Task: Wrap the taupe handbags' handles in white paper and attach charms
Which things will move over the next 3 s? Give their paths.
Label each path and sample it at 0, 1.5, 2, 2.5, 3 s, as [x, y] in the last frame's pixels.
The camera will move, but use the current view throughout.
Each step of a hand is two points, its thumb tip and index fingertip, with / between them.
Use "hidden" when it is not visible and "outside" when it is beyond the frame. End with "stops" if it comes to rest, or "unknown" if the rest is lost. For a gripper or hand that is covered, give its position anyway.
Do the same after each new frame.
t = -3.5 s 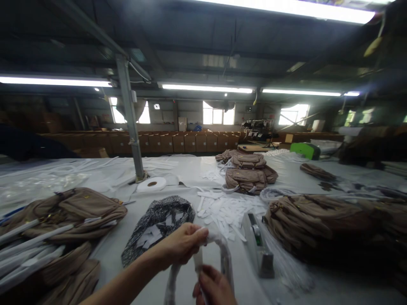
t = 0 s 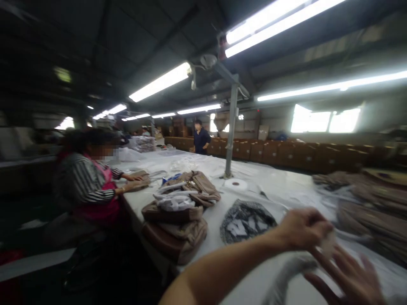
taupe handbag with white-wrapped handles: [283, 292] outside outside outside outside
left hand: [330, 231]/[328, 232] outside outside unknown

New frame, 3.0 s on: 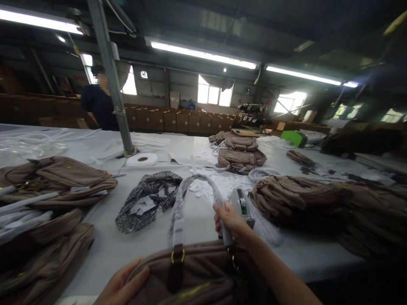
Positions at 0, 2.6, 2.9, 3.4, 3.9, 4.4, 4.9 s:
taupe handbag with white-wrapped handles: [197, 280] [191, 260] [191, 260] [191, 260] [191, 260] [189, 260] [189, 257]
small white paper sleeve: hidden [209, 217] [182, 245] [186, 257] [182, 245] [179, 238] [177, 235]
right hand: [215, 205]/[215, 208] [215, 220]/[212, 224] [192, 252]/[188, 254] [183, 260]/[186, 265] [180, 241]/[180, 246] [176, 232]/[180, 237] [177, 229]/[179, 235]

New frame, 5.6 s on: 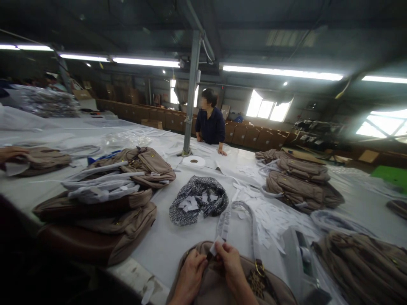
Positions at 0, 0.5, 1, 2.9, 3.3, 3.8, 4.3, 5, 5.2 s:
taupe handbag with white-wrapped handles: [232, 284] [233, 283] [234, 280] hidden hidden hidden [232, 271] outside [230, 280]
small white paper sleeve: [215, 247] [209, 249] [206, 252] hidden hidden hidden [204, 254] stops
left hand: [206, 258]/[208, 268] [204, 261]/[207, 258] [203, 257]/[203, 262] unknown
right hand: [216, 241]/[216, 250] [208, 247]/[207, 255] [209, 248]/[206, 256] unknown

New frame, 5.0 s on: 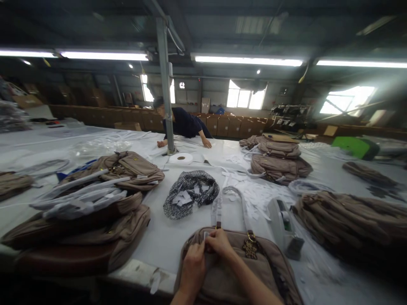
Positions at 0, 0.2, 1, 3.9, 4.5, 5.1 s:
taupe handbag with white-wrapped handles: [234, 273] [231, 253] [235, 260] [232, 261] [234, 271] [235, 269]
left hand: [203, 254]/[209, 245] [202, 258]/[209, 247] [201, 247]/[207, 246] [209, 246]/[210, 248] stops
right hand: [208, 243]/[210, 249] [206, 242]/[212, 249] [208, 236]/[211, 246] [267, 250]/[264, 253] [212, 245]/[211, 252] [212, 245]/[211, 249]

